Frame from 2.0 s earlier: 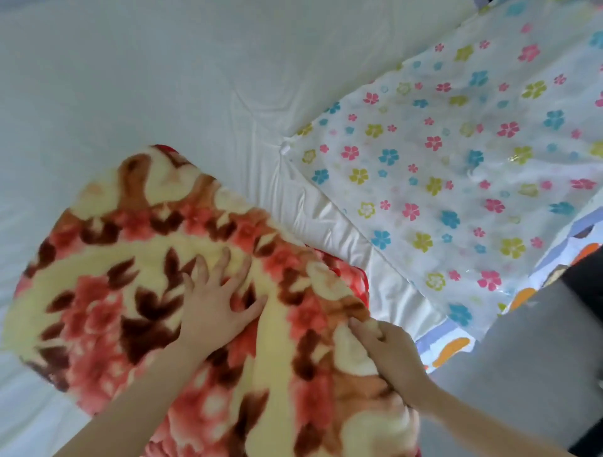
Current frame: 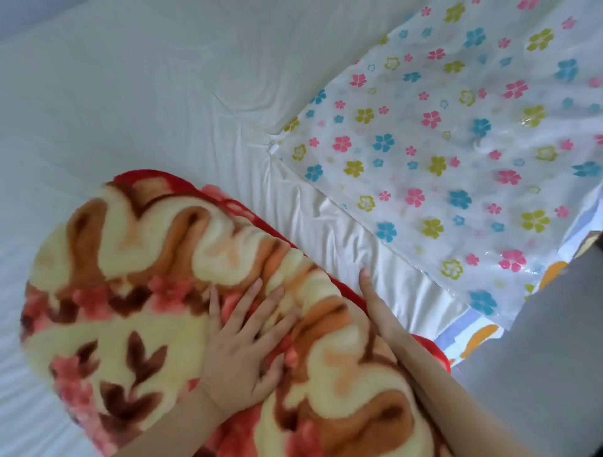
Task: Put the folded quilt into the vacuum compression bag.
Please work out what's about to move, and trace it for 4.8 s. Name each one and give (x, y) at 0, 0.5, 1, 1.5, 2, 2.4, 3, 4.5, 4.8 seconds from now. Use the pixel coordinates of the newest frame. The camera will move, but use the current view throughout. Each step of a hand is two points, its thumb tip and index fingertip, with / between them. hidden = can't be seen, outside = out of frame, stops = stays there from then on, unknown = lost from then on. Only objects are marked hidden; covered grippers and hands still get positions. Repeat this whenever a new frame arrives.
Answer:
red and cream floral quilt: (231, 335) (300, 345) (301, 287) (291, 290) (300, 295) (352, 297) (360, 277) (323, 271) (321, 270)
flower-print vacuum compression bag: (457, 141) (457, 141) (457, 141) (457, 141) (457, 141) (457, 141) (465, 133) (519, 93) (569, 72)
left hand: (288, 345)/(301, 302) (377, 295)/(383, 250) (378, 205)/(367, 179) (366, 231)/(359, 224) (357, 200)/(359, 200) (360, 189)/(363, 165) (359, 210)/(362, 178) (379, 146)/(377, 152) (383, 152)/(371, 156)

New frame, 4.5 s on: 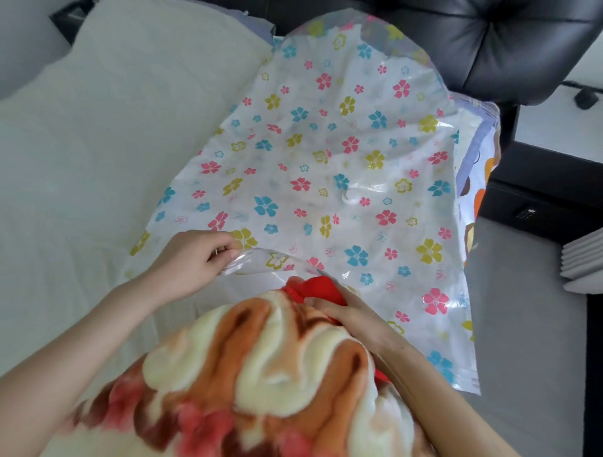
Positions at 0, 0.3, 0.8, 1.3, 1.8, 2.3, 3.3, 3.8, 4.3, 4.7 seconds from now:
red and cream floral quilt: (250, 386) (245, 389) (265, 396) (299, 421) (290, 435) (290, 435) (290, 435) (271, 438) (280, 418) (277, 432)
flower-print vacuum compression bag: (316, 184) (312, 183) (271, 216) (203, 284) (183, 271) (161, 274) (142, 269) (142, 273) (158, 269) (154, 266)
left hand: (235, 251)/(228, 264) (214, 283)/(208, 287) (139, 422)/(117, 416) outside outside/(78, 419) (68, 439)/(70, 424) (64, 420)/(70, 418) (75, 412)/(88, 412) (98, 406)/(98, 414) outside/(114, 447)
right hand: (300, 301)/(301, 281) (308, 308)/(316, 283) (331, 334)/(324, 342) (315, 408)/(357, 357) (357, 413)/(343, 407) (304, 442)/(267, 411) (175, 445)/outside (146, 446)/outside outside/(149, 454) outside/(178, 446)

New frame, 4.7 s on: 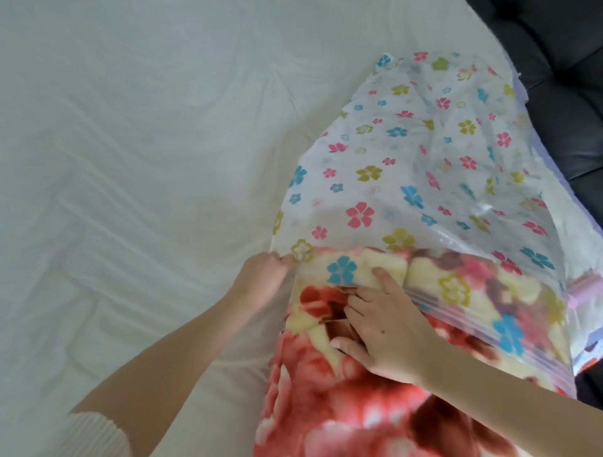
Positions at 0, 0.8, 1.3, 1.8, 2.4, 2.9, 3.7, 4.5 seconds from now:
red and cream floral quilt: (400, 382) (406, 408) (444, 444) (444, 430) (477, 448) (449, 426) outside outside
flower-print vacuum compression bag: (429, 193) (432, 194) (450, 193) (539, 225) outside (600, 266) outside (503, 165)
left hand: (258, 297)/(269, 279) (270, 313)/(265, 310) (280, 286)/(287, 266) (559, 413)/(528, 335) outside/(580, 382) (573, 428)/(530, 358) outside/(577, 358) (515, 352)/(518, 298)
right hand: (333, 335)/(358, 324) (392, 310)/(383, 299) (472, 372)/(458, 351) (575, 424)/(529, 424) (533, 432)/(497, 453) (474, 428)/(450, 448) outside outside

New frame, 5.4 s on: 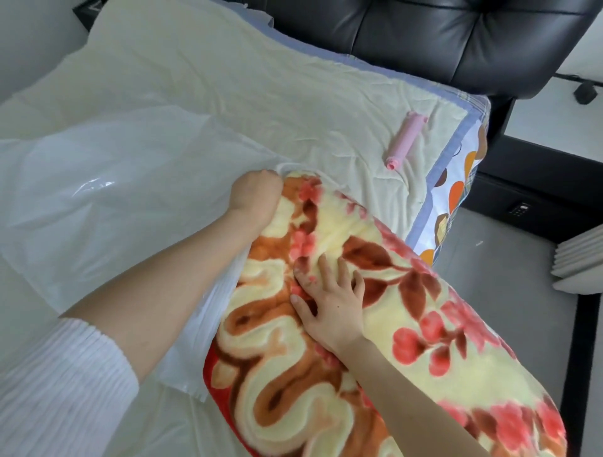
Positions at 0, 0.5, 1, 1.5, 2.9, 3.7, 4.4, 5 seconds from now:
red and cream floral quilt: (363, 330) (383, 317) (384, 285) (384, 285) outside (330, 444) (329, 432) (333, 378)
flower-print vacuum compression bag: (141, 221) (222, 202) (252, 198) (249, 214) (110, 271) (164, 265) (166, 260) (173, 248)
left hand: (258, 188)/(263, 183) (356, 226)/(336, 237) (358, 228)/(338, 235) (392, 220)/(375, 212) (282, 262)/(257, 255) (334, 307)/(333, 279) (150, 449)/(114, 400) (176, 432)/(171, 434)
right hand: (292, 295)/(295, 271) (368, 243)/(378, 228) (393, 192)/(397, 204) (405, 226)/(411, 238) (352, 363)/(378, 417) (379, 321)/(376, 321) outside/(268, 416) (258, 437)/(224, 390)

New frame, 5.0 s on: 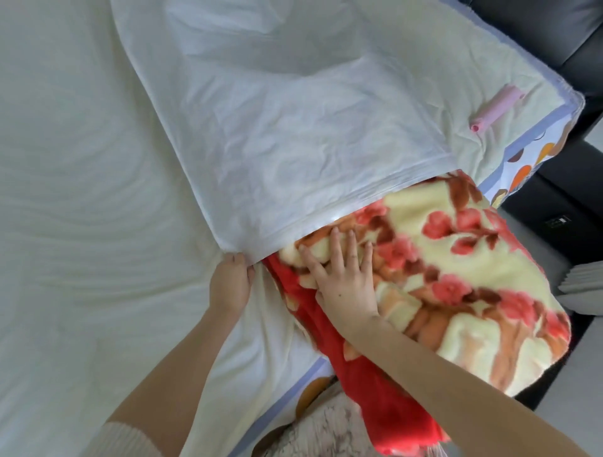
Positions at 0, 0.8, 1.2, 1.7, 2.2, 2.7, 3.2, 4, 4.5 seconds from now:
red and cream floral quilt: (396, 269) (414, 268) (414, 272) (452, 276) (390, 286) (475, 197) (517, 128) (416, 169) (417, 190)
flower-print vacuum compression bag: (287, 118) (295, 107) (288, 111) (300, 67) outside outside outside outside outside
left hand: (243, 275)/(240, 274) (279, 237)/(289, 250) (283, 243)/(294, 252) (319, 195)/(321, 214) (349, 118)/(347, 136) outside outside (376, 27)/(342, 56) (386, 146)/(346, 153)
right hand: (322, 291)/(307, 246) (349, 261)/(350, 228) (503, 355)/(509, 357) (561, 255)/(582, 273) (499, 230)/(481, 227) outside/(572, 124) outside (427, 66)/(439, 56) (458, 47)/(482, 47)

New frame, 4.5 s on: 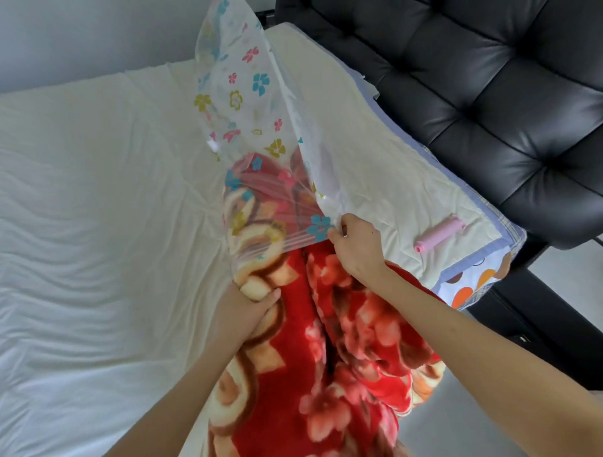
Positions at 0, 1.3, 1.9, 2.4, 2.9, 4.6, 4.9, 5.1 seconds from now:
red and cream floral quilt: (301, 325) hidden (272, 299) (257, 302) (261, 289) (293, 323) (290, 320) (310, 307)
flower-print vacuum compression bag: (264, 132) (314, 165) (297, 183) (270, 178) (250, 187) (248, 211) (251, 210) (267, 199)
right hand: (337, 228)/(342, 237) (373, 278)/(382, 270) (348, 297)/(342, 300) (274, 289)/(279, 272) (199, 265)/(195, 248) (236, 372)/(247, 341) (331, 312)/(327, 301) (419, 305)/(421, 297)

